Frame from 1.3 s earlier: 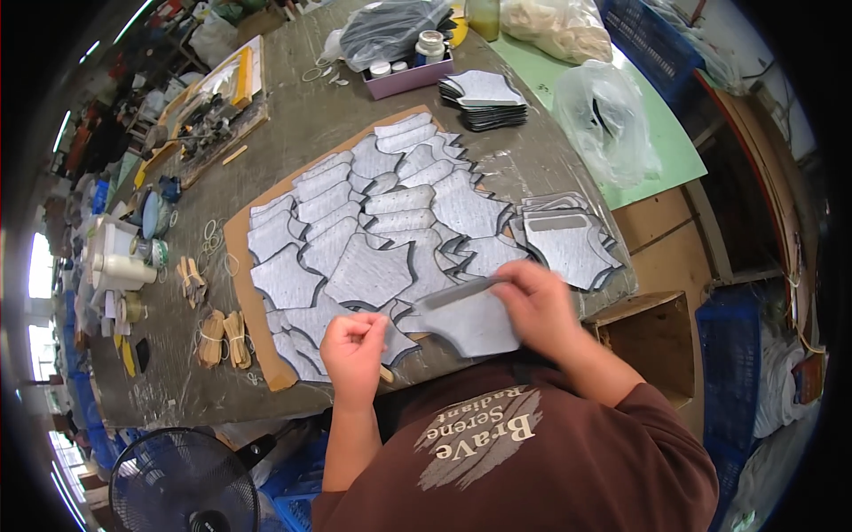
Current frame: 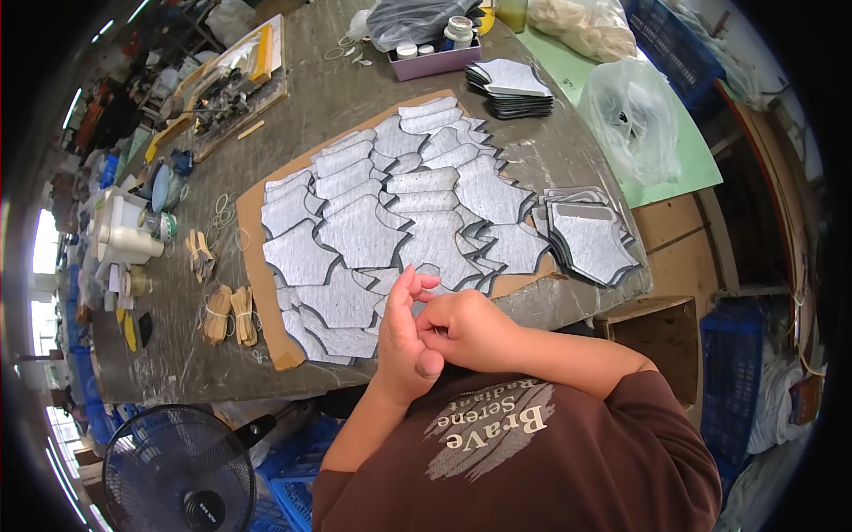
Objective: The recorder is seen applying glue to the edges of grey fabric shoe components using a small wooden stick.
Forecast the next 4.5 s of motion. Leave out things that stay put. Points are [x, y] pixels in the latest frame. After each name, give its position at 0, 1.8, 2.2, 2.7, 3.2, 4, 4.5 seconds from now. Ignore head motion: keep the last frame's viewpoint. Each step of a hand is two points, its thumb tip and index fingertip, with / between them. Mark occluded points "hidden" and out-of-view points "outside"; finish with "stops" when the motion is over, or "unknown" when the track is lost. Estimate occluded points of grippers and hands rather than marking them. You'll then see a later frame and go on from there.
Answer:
grey fabric shoe piece: hidden [422, 301] [422, 301] [422, 301] [422, 301] [441, 311] [586, 238]
bunch of tan-backed adhesive strips: hidden [421, 304] [413, 337] [357, 316] [360, 309] [359, 327] [422, 303]
grey reinforcing strip: hidden hidden [454, 341] [406, 291] [407, 290] [423, 299] [577, 215]
left hand: [437, 377]/[406, 268] [422, 312]/[420, 283] [420, 330]/[420, 316] [378, 313]/[376, 313] [380, 307]/[378, 307] [382, 317]/[379, 314] [413, 315]/[426, 287]
right hand: [423, 339]/[423, 336] [433, 305]/[434, 305] [443, 318]/[442, 322] [452, 299]/[443, 288] [452, 306]/[441, 292] [458, 284]/[457, 273] [555, 244]/[554, 234]

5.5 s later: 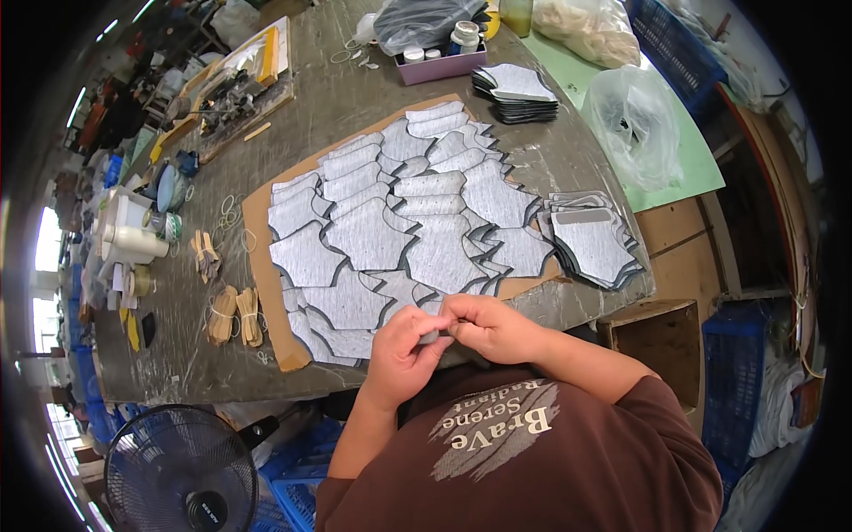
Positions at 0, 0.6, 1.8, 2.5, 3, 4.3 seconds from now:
grey fabric shoe piece: hidden hidden [376, 222] [434, 309] [438, 310] [443, 309]
bunch of tan-backed adhesive strips: [429, 335] [363, 323] [363, 318] [344, 323] [377, 319] [367, 331]
grey reinforcing strip: hidden [416, 306] [414, 302] [403, 296] [424, 291] [433, 296]
left hand: [442, 338]/[436, 319] [386, 322]/[384, 324] [387, 318]/[386, 317] [371, 316]/[369, 312] [398, 313]/[400, 314] [404, 322]/[390, 314]
right hand: [452, 329]/[452, 332] [378, 191]/[397, 174] [383, 204]/[383, 160] [451, 291]/[447, 283] [457, 304]/[457, 298] [466, 280]/[468, 270]

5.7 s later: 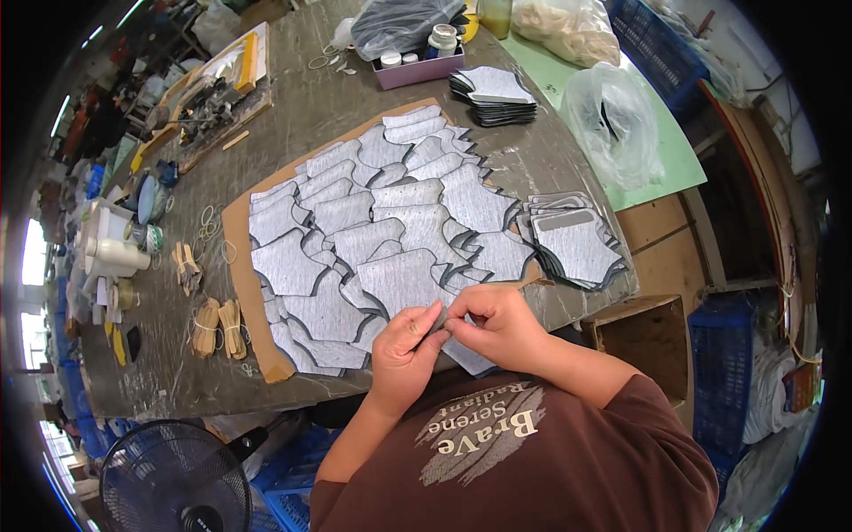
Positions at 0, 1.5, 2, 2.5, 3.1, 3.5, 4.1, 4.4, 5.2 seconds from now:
grey fabric shoe piece: [402, 283] [402, 283] [402, 283] [416, 300] [547, 247] [568, 245] [575, 244] stops
bunch of tan-backed adhesive strips: [434, 323] [345, 270] [350, 272] [338, 309] [430, 326] [416, 311] [436, 315] [434, 315] [389, 336]
grey reinforcing strip: hidden [398, 265] [399, 263] [403, 285] [544, 212] [559, 219] [568, 218] stops
left hand: [444, 335]/[441, 303] [364, 271]/[362, 269] [364, 270]/[360, 271] [369, 300]/[347, 294] [433, 325]/[428, 318] [416, 323]/[423, 302] [432, 330]/[431, 285] [430, 326]/[429, 286] [426, 336]/[417, 329]
right hand: [453, 327]/[457, 326] [445, 301]/[424, 283] [445, 301]/[428, 284] [443, 272]/[446, 263] [572, 212]/[575, 210] [572, 230]/[572, 220] [445, 316]/[445, 313] [442, 319]/[443, 313] [500, 282]/[505, 285]

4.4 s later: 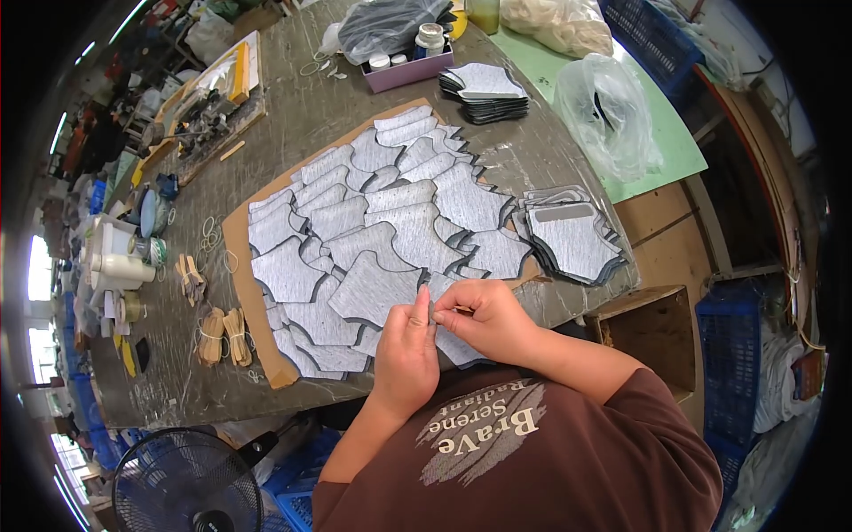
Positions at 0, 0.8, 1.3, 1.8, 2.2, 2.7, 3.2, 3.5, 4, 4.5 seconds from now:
grey fabric shoe piece: [374, 289] [374, 289] [370, 290] [373, 293] [374, 295] [374, 295] [377, 296] [436, 248] [565, 235] [570, 235]
grey fabric shoe piece: [455, 332] [455, 332] [455, 332] [455, 332] [455, 332] [455, 332] [455, 332] [455, 332] [426, 307] [415, 312]
bunch of tan-backed adhesive strips: [431, 317] [388, 339] [293, 314] [312, 307] [318, 303] [335, 293] [303, 332] [409, 325] [401, 346] [415, 317]
grey reinforcing strip: hidden [450, 314] [335, 276] [359, 280] [360, 279] [363, 277] [366, 284] [434, 219] [561, 207] [562, 206]
left hand: [429, 327]/[425, 288] [424, 337]/[415, 330] [316, 301]/[312, 302] [330, 299]/[331, 301] [335, 296]/[336, 297] [340, 296]/[337, 299] [332, 312]/[322, 302] [422, 326]/[408, 313] [423, 339]/[412, 334] [411, 328]/[401, 292]
right hand: [440, 320]/[440, 314] [497, 281]/[502, 283] [425, 313]/[399, 295] [404, 291]/[383, 273] [402, 290]/[390, 277] [402, 290]/[388, 274] [392, 268]/[390, 256] [469, 213]/[464, 220] [594, 211]/[609, 219] [429, 316]/[426, 313]

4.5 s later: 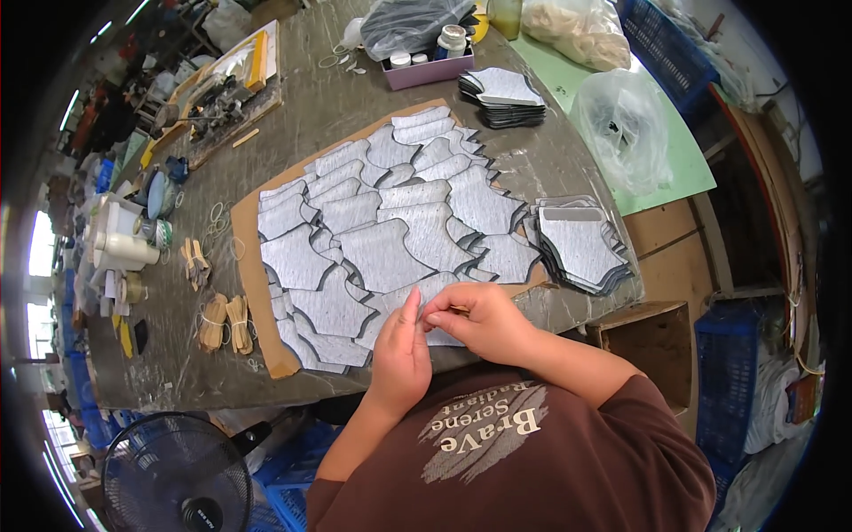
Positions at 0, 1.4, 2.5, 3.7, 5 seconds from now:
grey fabric shoe piece: [421, 306] [421, 306] [428, 310] [574, 256] [574, 256]
grey fabric shoe piece: [383, 257] [383, 257] [383, 257] [404, 287] [411, 313]
bunch of tan-backed adhesive strips: [421, 315] [366, 310] [374, 305] hidden hidden
grey reinforcing strip: hidden [417, 297] [422, 286] [568, 229] [568, 229]
left hand: [416, 326]/[408, 290] [382, 311]/[379, 313] [389, 302]/[383, 303] [433, 333]/[432, 307] [435, 342]/[428, 309]
right hand: [436, 315]/[433, 311] [455, 317]/[456, 308] [454, 318]/[453, 299] [477, 279]/[475, 271] [434, 329]/[436, 330]

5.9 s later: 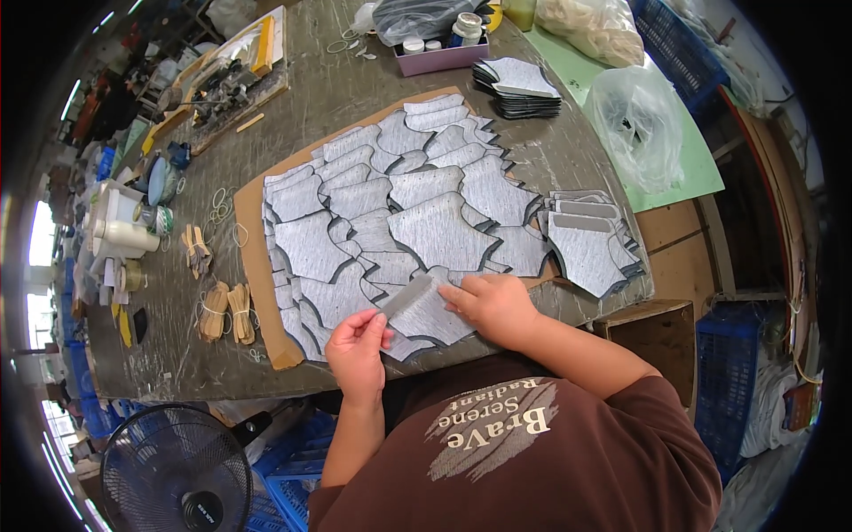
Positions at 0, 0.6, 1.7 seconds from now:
grey fabric shoe piece: [427, 313] [434, 313] [451, 321]
grey reinforcing strip: [405, 297] [418, 294] [439, 300]
right hand: [453, 310]/[443, 293] [456, 307]/[446, 294] [482, 290]/[487, 280]

